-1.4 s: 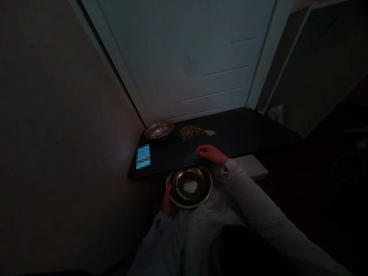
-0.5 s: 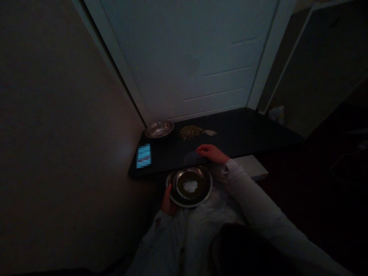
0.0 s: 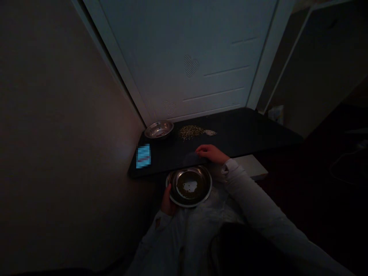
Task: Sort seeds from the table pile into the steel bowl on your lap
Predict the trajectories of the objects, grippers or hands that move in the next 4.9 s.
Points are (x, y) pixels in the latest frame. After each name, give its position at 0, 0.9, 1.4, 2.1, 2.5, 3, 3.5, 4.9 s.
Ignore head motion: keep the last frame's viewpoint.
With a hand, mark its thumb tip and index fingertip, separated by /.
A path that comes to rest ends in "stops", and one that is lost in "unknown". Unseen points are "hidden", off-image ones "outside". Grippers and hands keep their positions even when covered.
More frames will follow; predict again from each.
clear plastic scraper: (191, 158) (190, 157) (189, 158) (188, 157) (197, 132) (192, 134) (190, 138) (199, 143)
right hand: (197, 154)/(196, 154) (197, 154)/(195, 154) (196, 154)/(194, 153) (195, 154)/(192, 154) (204, 130)/(203, 129) (198, 133)/(197, 133) (195, 139)/(194, 138) (206, 141)/(206, 142)

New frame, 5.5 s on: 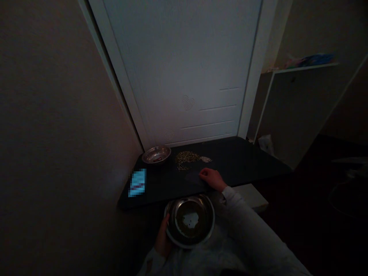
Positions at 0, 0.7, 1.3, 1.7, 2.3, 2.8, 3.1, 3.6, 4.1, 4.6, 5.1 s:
clear plastic scraper: (193, 176) (188, 185) (188, 180) (189, 167) (187, 169) (185, 169) (183, 171) (183, 178) (187, 176) (192, 181) (182, 185)
left hand: (170, 215)/(175, 211) (171, 214)/(176, 209) (170, 215)/(176, 210) (168, 218)/(172, 214) (165, 219)/(168, 211) (165, 215)/(167, 208) (166, 215)/(170, 210) (165, 218)/(168, 212) (164, 219)/(167, 211) (162, 219)/(164, 212) (163, 222)/(164, 213)
right hand: (200, 175)/(200, 176) (194, 182)/(194, 183) (194, 176)/(193, 177) (196, 164)/(194, 164) (193, 165)/(191, 166) (191, 165)/(189, 166) (188, 166)/(186, 167) (188, 173)/(186, 174) (194, 172)/(193, 173) (200, 179)/(200, 180) (188, 182)/(188, 183)

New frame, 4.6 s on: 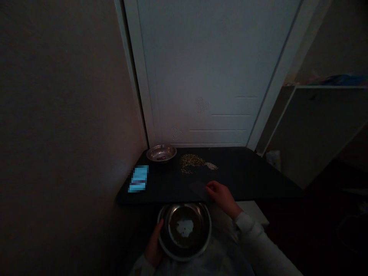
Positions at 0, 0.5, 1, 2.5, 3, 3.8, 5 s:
clear plastic scraper: (198, 189) (186, 191) (185, 194) (200, 168) (202, 172) stops
left hand: (161, 223)/(163, 216) (161, 226)/(164, 217) (163, 222)/(168, 218) (165, 223)/(170, 217) (165, 222)/(172, 217) stops
right hand: (207, 188)/(206, 189) (194, 189)/(193, 189) (193, 191)/(191, 191) (208, 171)/(206, 169) (212, 173)/(208, 170) (211, 173)/(208, 171) (208, 174)/(204, 171)

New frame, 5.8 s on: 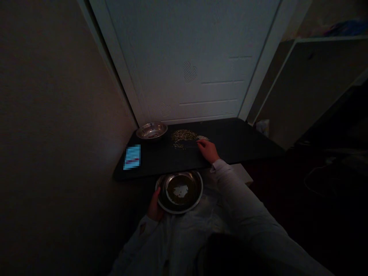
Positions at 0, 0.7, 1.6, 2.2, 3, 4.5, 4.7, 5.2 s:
clear plastic scraper: (190, 144) (192, 144) (191, 145) (190, 145) (191, 146) (196, 147) (196, 147) (191, 154)
right hand: (198, 144)/(196, 142) (199, 144)/(197, 143) (199, 145)/(196, 143) (199, 145)/(196, 144) (199, 146)/(196, 144) (203, 147)/(202, 148) (203, 148)/(204, 148) (196, 153)/(196, 153)

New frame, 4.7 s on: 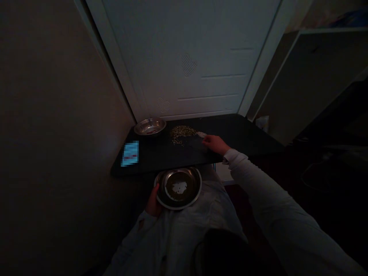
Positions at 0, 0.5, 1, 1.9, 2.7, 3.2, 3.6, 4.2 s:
clear plastic scraper: (195, 143) (190, 150) (189, 149) (190, 152) (184, 147) (177, 151) (175, 155) (176, 158)
right hand: (202, 143)/(203, 143) (195, 148)/(196, 148) (194, 147)/(195, 148) (195, 151)/(196, 152) (189, 145)/(190, 145) (182, 150)/(183, 148) (181, 154)/(182, 151) (181, 157)/(182, 155)

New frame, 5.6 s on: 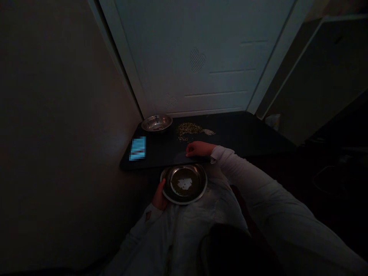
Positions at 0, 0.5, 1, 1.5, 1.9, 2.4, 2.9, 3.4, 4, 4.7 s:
clear plastic scraper: (182, 157) (182, 157) (181, 157) (181, 157) (184, 153) (195, 136) (190, 138) (189, 138) (188, 139) (187, 140)
right hand: (187, 156)/(187, 155) (187, 156)/(187, 155) (187, 156)/(187, 155) (187, 156)/(187, 155) (188, 151)/(189, 151) (202, 134)/(199, 132) (196, 137)/(194, 135) (196, 139)/(193, 136) (194, 142)/(192, 139) (193, 142)/(191, 139)

